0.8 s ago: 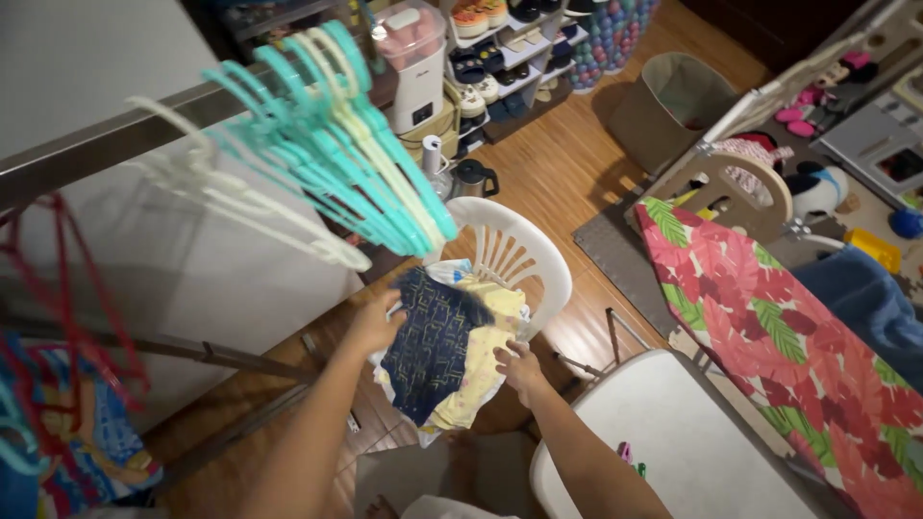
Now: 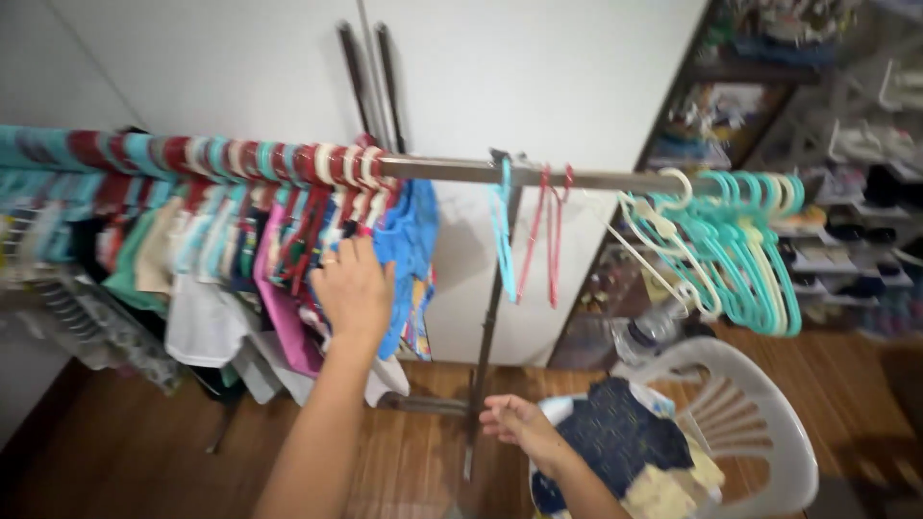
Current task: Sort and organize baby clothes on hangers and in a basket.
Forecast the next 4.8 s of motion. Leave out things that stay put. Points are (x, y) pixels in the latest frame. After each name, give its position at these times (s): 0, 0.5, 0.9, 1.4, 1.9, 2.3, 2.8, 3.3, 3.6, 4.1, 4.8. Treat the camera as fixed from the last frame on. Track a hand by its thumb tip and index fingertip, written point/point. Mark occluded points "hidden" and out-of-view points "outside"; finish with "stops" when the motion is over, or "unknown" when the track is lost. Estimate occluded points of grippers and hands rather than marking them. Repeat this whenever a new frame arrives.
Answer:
blue shorts: (408, 252) (389, 269) (416, 453) (480, 409) (517, 449) (488, 427) (491, 444) (541, 475) (606, 481) (646, 455) (632, 464)
red plastic hanger: (387, 195) (381, 190) (462, 361) (611, 363) (628, 231) (591, 232) (594, 231) (594, 231) (594, 231) (594, 231) (553, 238)
colorful cartoon tank top: (415, 310) (415, 310) (415, 310) (415, 310) (415, 310) (415, 310) (415, 310) (415, 310) (415, 310) (415, 310) (409, 270)
left hand: (392, 265)/(365, 245) (355, 258)/(339, 272) (382, 411)/(367, 406) (469, 404)/(472, 390) (501, 412)/(503, 406) (487, 412)/(491, 408) (488, 408)/(489, 405) (570, 449)/(566, 457) (615, 396)/(616, 396) (546, 385)/(544, 375) (389, 260)/(373, 247)
right hand: (497, 406)/(488, 402) (458, 356)/(463, 324) (455, 370)/(444, 349) (597, 326)/(591, 304) (598, 207)/(613, 195) (566, 219)/(595, 183) (603, 264)/(613, 237) (599, 505)/(602, 469) outside (633, 480)/(636, 470) (554, 201)/(550, 188)

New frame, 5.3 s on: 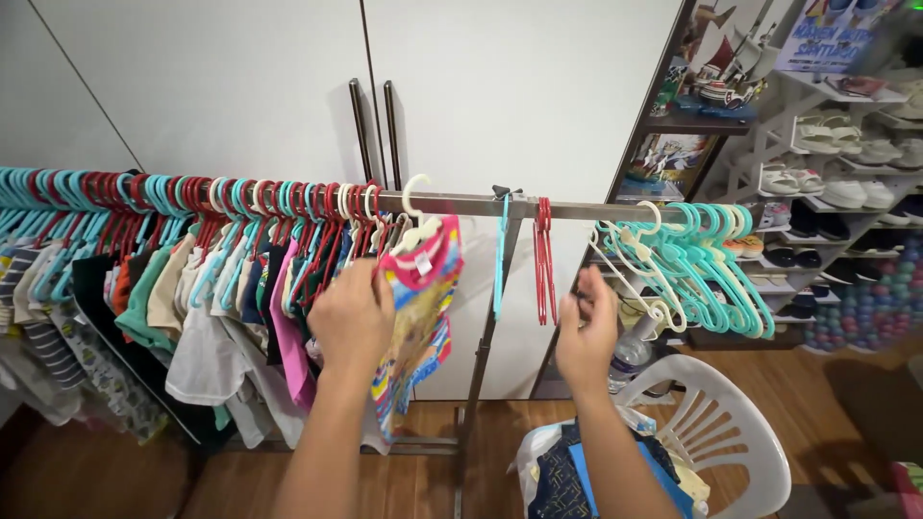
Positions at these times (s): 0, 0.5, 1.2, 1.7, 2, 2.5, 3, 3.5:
colorful cartoon tank top: (415, 317) (441, 480) (559, 483) (514, 475) (543, 479) outside (594, 498) (615, 504)
white plastic hanger: (418, 228) (467, 381) (661, 319) (676, 281) (688, 282) (696, 273) stops
left hand: (381, 274)/(376, 274) (401, 406)/(401, 403) (541, 439)/(539, 440) (524, 435)/(523, 434) (557, 436)/(556, 435) (622, 456)/(624, 465) (602, 386)/(602, 380) (509, 375)/(505, 370)
right hand: (560, 299)/(580, 271) (476, 390)/(478, 357) (625, 289)/(637, 275) (648, 261)/(661, 251) (681, 291)/(683, 285) (634, 486)/(596, 483) (667, 496)/(661, 494) (613, 490)/(606, 492)

